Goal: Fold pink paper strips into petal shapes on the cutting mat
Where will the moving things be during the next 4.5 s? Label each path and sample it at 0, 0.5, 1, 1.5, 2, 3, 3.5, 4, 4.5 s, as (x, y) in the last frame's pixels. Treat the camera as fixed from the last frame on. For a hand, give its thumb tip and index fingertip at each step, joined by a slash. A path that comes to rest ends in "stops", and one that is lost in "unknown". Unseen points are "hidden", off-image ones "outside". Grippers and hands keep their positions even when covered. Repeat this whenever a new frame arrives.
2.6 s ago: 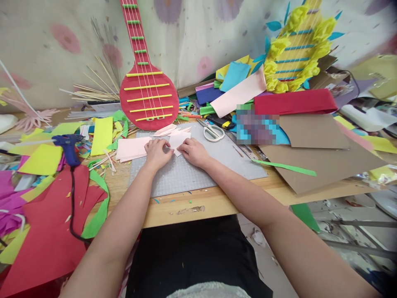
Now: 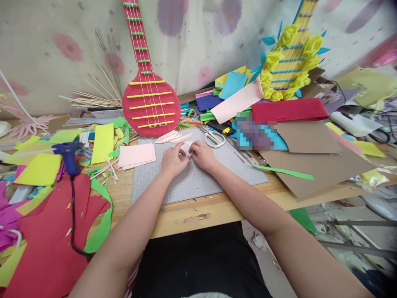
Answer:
pale pink folded paper petal: (185, 149) (183, 149) (182, 149) (182, 149) (183, 149) (186, 150) (186, 151) (188, 155) (182, 157)
left hand: (185, 156)/(185, 143) (176, 156)/(180, 143) (176, 156)/(178, 146) (177, 156)/(182, 153) (182, 155)/(182, 154) (175, 154)/(181, 149) (172, 156)/(181, 147) (187, 159)/(184, 152) (178, 147)/(174, 139)
right hand: (194, 152)/(188, 152) (188, 158)/(184, 157) (186, 153)/(185, 148) (186, 152)/(186, 152) (186, 154)/(186, 151) (197, 150)/(192, 146) (198, 149)/(191, 138) (196, 149)/(189, 139) (193, 149)/(184, 146)

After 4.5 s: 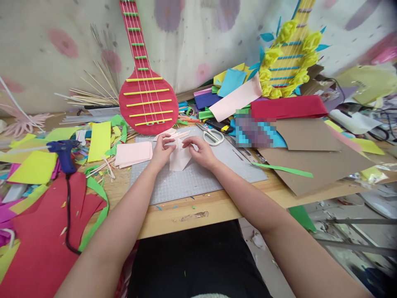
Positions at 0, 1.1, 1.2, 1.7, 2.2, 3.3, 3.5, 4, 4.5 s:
pale pink folded paper petal: (180, 156) (183, 147) (184, 147) (183, 149) (183, 149) (183, 149) (183, 147) (183, 149) (183, 151)
left hand: (175, 145)/(172, 137) (174, 151)/(179, 138) (176, 153)/(183, 143) (181, 156)/(182, 154) (180, 152)/(181, 144) (180, 152)/(180, 147) (181, 152)/(182, 153) (180, 154)/(182, 153) (171, 154)/(181, 150)
right hand: (191, 147)/(181, 144) (190, 145)/(194, 130) (191, 145)/(193, 131) (190, 151)/(185, 142) (186, 151)/(184, 146) (186, 155)/(185, 149) (184, 154)/(184, 153) (186, 156)/(184, 152) (189, 157)/(184, 151)

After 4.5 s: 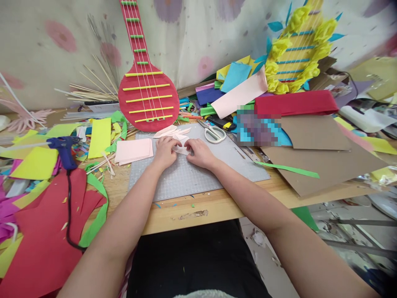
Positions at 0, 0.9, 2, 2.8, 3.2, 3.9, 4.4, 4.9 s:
left hand: (171, 152)/(181, 147) (173, 154)/(178, 145) (178, 145)/(175, 141) (178, 146)/(178, 144) (178, 147)/(181, 147) (175, 148)/(180, 147) (172, 146)/(177, 142) (176, 146)/(173, 137)
right hand: (189, 154)/(185, 149) (195, 146)/(190, 148) (189, 145)/(191, 147) (190, 146)/(191, 147) (189, 146)/(190, 144) (193, 147)/(191, 143) (194, 146)/(192, 143) (198, 145)/(195, 142)

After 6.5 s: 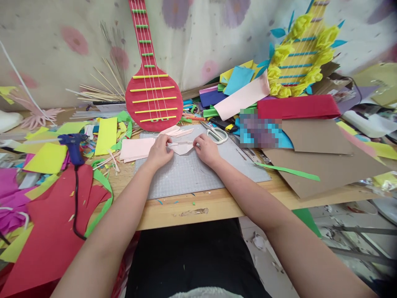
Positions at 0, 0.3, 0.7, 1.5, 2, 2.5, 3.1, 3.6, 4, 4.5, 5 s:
left hand: (170, 149)/(171, 143) (174, 155)/(177, 149) (177, 151)/(177, 147) (178, 147)/(175, 146) (177, 148)/(175, 145) (177, 148)/(176, 143) (181, 148)/(180, 148) (174, 149)/(180, 147) stops
right hand: (197, 146)/(193, 146) (193, 149)/(187, 148) (189, 147)/(188, 140) (189, 146)/(189, 140) (189, 145)/(189, 144) (188, 146)/(189, 144) (187, 148)/(188, 144) (195, 147)/(190, 142) (193, 139)/(192, 141) (190, 141)/(191, 142) (188, 143)/(188, 142)

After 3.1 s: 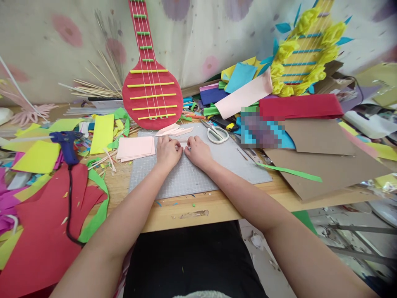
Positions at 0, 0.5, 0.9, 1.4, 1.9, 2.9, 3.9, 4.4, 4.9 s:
left hand: (181, 147)/(180, 147) (173, 148)/(179, 146) (173, 149)/(175, 143) (174, 150)/(179, 147) (174, 149)/(178, 144) (176, 150)/(181, 148) (185, 139)/(184, 141) (179, 138)/(180, 140) (183, 137)/(182, 140)
right hand: (187, 147)/(188, 143) (195, 147)/(190, 141) (193, 138)/(192, 139) (190, 140)/(190, 141) (188, 142)/(188, 141) (185, 148)/(187, 146) stops

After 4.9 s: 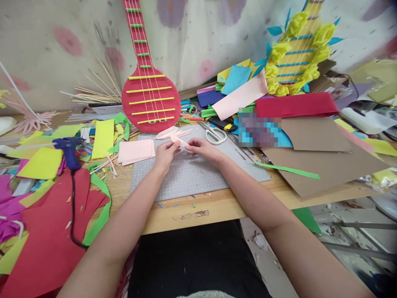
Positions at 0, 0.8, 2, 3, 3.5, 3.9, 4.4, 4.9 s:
pale pink folded paper petal: (181, 143) (179, 146) (178, 148) (177, 147) (172, 134) stops
left hand: (181, 140)/(181, 142) (176, 138)/(176, 140) (180, 144)/(175, 141) (170, 146)/(167, 140) (166, 132)/(160, 126) (163, 133)/(155, 124) (144, 154)/(138, 151) (140, 151)/(137, 153)
right hand: (184, 147)/(188, 148) (180, 152)/(188, 153) (182, 148)/(185, 152) (187, 145)/(193, 149) (194, 135)/(197, 146) stops

